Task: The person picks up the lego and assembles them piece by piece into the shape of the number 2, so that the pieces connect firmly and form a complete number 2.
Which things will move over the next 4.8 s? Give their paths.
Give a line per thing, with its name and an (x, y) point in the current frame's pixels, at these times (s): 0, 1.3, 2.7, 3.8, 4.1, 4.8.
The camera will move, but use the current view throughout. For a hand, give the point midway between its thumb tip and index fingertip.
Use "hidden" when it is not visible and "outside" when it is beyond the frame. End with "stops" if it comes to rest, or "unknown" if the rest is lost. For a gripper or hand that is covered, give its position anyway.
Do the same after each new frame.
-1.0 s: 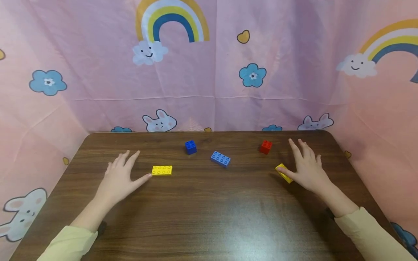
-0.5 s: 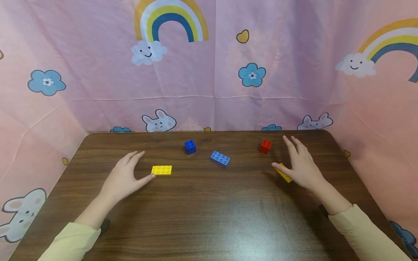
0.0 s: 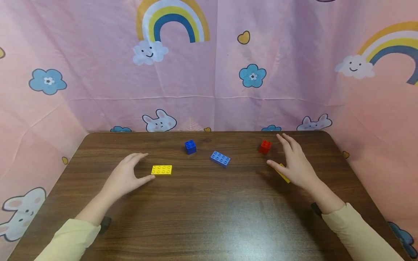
yellow 2x4 lego brick: (162, 170) (162, 170) (181, 179) (205, 189) (208, 188) (217, 188)
red 2x2 lego brick: (265, 147) (265, 147) (266, 146) (262, 147) (259, 147) (253, 150)
left hand: (145, 165) (152, 169) (172, 179) (196, 188) (199, 188) (207, 189)
right hand: (266, 148) (258, 140) (258, 145) (256, 146) (254, 146) (247, 149)

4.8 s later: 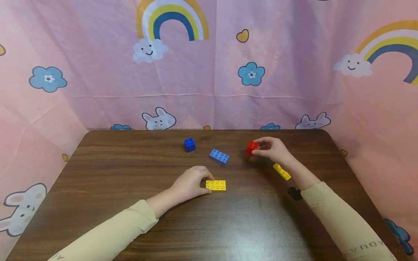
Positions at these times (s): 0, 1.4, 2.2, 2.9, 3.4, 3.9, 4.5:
red 2x2 lego brick: (252, 148) (234, 158) (223, 168) (214, 177) (212, 179) stops
right hand: (246, 147) (229, 157) (218, 166) (209, 175) (207, 178) stops

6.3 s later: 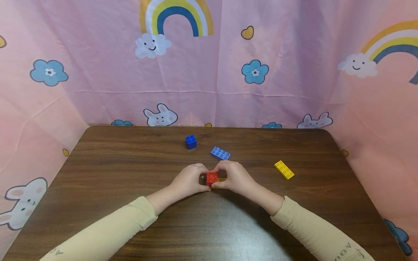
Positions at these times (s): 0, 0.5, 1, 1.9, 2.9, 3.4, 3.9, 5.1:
right hand: (205, 180) (204, 179) (204, 179) (203, 180) (203, 180) (203, 180) (203, 178) (210, 168)

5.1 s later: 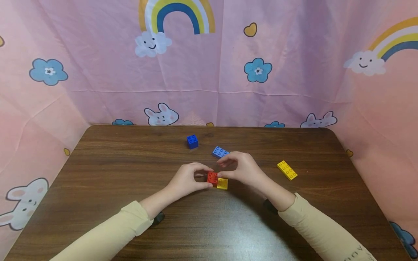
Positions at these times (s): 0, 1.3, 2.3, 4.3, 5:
right hand: (211, 169) (218, 151) (216, 150) stops

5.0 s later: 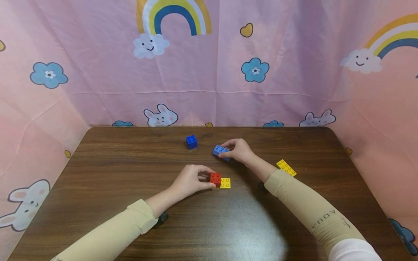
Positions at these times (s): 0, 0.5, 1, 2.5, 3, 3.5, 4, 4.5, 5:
light blue 2x4 lego brick: (222, 152) (223, 153) (223, 153) (224, 169) (222, 173) stops
right hand: (214, 151) (214, 151) (214, 152) (214, 170) (213, 173) (211, 176) stops

